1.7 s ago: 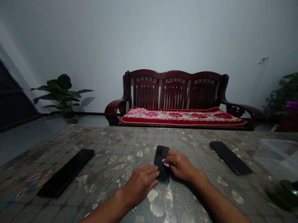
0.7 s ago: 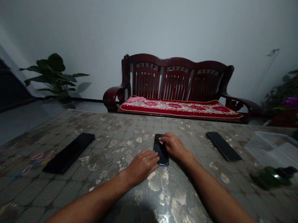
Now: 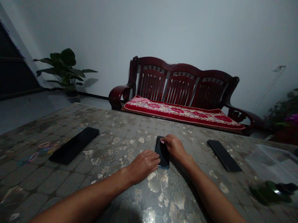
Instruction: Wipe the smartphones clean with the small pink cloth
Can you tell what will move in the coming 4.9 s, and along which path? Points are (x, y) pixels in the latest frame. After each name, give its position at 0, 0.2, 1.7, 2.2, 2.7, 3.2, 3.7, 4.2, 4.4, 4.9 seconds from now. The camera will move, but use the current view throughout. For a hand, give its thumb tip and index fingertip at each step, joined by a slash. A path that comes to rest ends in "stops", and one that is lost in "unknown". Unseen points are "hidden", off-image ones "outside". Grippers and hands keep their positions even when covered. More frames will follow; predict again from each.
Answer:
small pink cloth: (162, 141) (166, 137) (161, 145) (164, 147) (163, 150) (164, 152) (169, 155) (170, 151) (170, 150) (167, 155)
left hand: (159, 166)/(160, 165) (159, 166)/(159, 165) (158, 166)/(159, 165) (158, 166)/(160, 165) (158, 153)/(156, 160) (160, 143)/(169, 143) (152, 145)/(162, 140) (148, 155)/(149, 142) (155, 160)/(150, 148) (163, 163)/(154, 154)
right hand: (167, 141)/(161, 141) (169, 138)/(164, 138) (164, 146)/(159, 146) (167, 147)/(162, 148) (165, 151)/(162, 153) (167, 153)/(162, 155) (171, 156)/(167, 157) (175, 152)/(168, 151) (174, 151)/(168, 150) (170, 155)/(166, 156)

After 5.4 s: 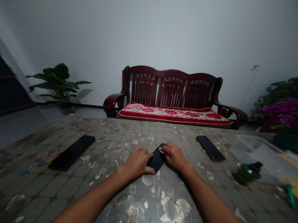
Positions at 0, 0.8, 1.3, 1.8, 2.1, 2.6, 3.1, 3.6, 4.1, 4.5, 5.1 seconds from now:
blue-backed smartphone: (156, 159) (159, 157) (159, 157) (158, 154) (156, 153) (155, 152) stops
small pink cloth: (162, 150) (164, 144) (161, 146) (162, 146) (160, 148) (159, 150) (158, 149) (158, 147) stops
left hand: (154, 173)/(152, 160) (156, 176)/(158, 166) (157, 173)/(158, 165) (157, 171)/(156, 164) (157, 170)/(155, 163) (156, 169)/(155, 161) (156, 167)/(155, 160) (156, 167)/(155, 161) (156, 167)/(154, 161) (155, 167)/(153, 161) (154, 165)/(153, 160)
right hand: (166, 150)/(160, 150) (167, 145)/(162, 144) (163, 147)/(158, 147) (165, 147)/(159, 147) (165, 149)/(158, 149) (163, 151)/(157, 152) (162, 151)/(156, 152) (160, 149)/(155, 149) (160, 149)/(155, 149) (159, 150)/(155, 149) (161, 148)/(156, 148)

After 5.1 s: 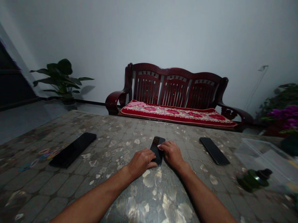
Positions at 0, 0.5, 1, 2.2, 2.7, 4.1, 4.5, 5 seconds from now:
blue-backed smartphone: (157, 151) (157, 151) (157, 151) (157, 150) (156, 145) (154, 144) (157, 144) (154, 145)
small pink cloth: (160, 147) (161, 146) (161, 146) (166, 144) (162, 143) (165, 151) hidden hidden
left hand: (155, 166)/(154, 161) (155, 166)/(154, 160) (155, 165)/(154, 160) (158, 163)/(155, 156) (150, 155)/(155, 148) (146, 150)/(150, 144) (150, 151)/(157, 145) (156, 157)/(162, 154)
right hand: (163, 149)/(158, 149) (164, 148)/(158, 147) (164, 148)/(158, 147) (168, 145)/(163, 144) (162, 147)/(157, 144) (163, 145)/(161, 146) (161, 139)/(157, 147) (156, 150)/(156, 146)

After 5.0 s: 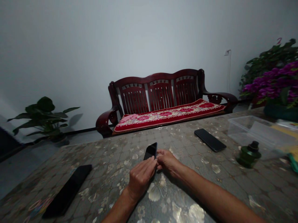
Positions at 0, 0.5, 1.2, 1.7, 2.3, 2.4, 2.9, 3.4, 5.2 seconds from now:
blue-backed smartphone: (150, 155) (150, 159) (145, 173) (142, 166) (155, 152) (165, 142) (206, 134) (206, 136) (210, 139)
small pink cloth: hidden hidden (163, 159) (163, 159) (163, 159) (163, 159) (163, 159) (163, 159) (157, 161)
left hand: (154, 167)/(159, 161) (159, 175)/(161, 166) (130, 147)/(137, 143) (132, 149)/(135, 145) (130, 148)/(135, 143) (134, 149)/(133, 143) (140, 158)/(140, 151) (140, 159)/(141, 151) (140, 160)/(142, 154)
right hand: (154, 159)/(153, 155) (154, 158)/(155, 156) (149, 170)/(143, 163) (142, 187)/(142, 151) (157, 165)/(158, 141) (168, 155)/(169, 134) (204, 138)/(211, 127) (206, 140)/(212, 128) (165, 159)/(166, 157)

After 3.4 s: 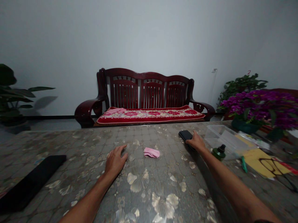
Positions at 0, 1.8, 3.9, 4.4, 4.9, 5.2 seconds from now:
small pink cloth: (151, 152) (146, 154) (151, 153) (160, 149) (168, 144) (167, 144)
black smartphone: (33, 181) (33, 181) hidden (114, 162) (138, 160) (139, 160)
right hand: (187, 141)/(194, 131) (150, 154)/(151, 153) (145, 151)/(145, 151) (151, 148)/(149, 148) (155, 143)/(154, 143) (154, 143)/(153, 143)

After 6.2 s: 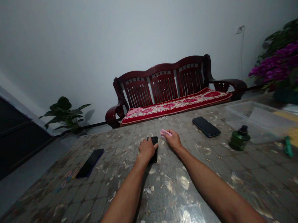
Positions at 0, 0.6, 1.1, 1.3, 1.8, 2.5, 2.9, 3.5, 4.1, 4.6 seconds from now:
small pink cloth: (165, 133) (165, 136) (159, 136) (158, 136) (154, 140) (153, 138) (152, 137) (150, 138) (146, 142) (149, 142)
left hand: (156, 144)/(150, 141) (152, 164)/(154, 156) (151, 163)/(153, 158) (152, 163)/(153, 158) (152, 163)/(153, 158) stops
right hand: (163, 133)/(163, 134) (162, 136)/(162, 136) (160, 137)/(157, 138) (158, 137)/(157, 137) (155, 141)/(152, 141) (154, 139)/(151, 141) (152, 139)/(150, 140) (151, 141)/(148, 142) (149, 144)/(144, 145) (151, 144)/(147, 145)

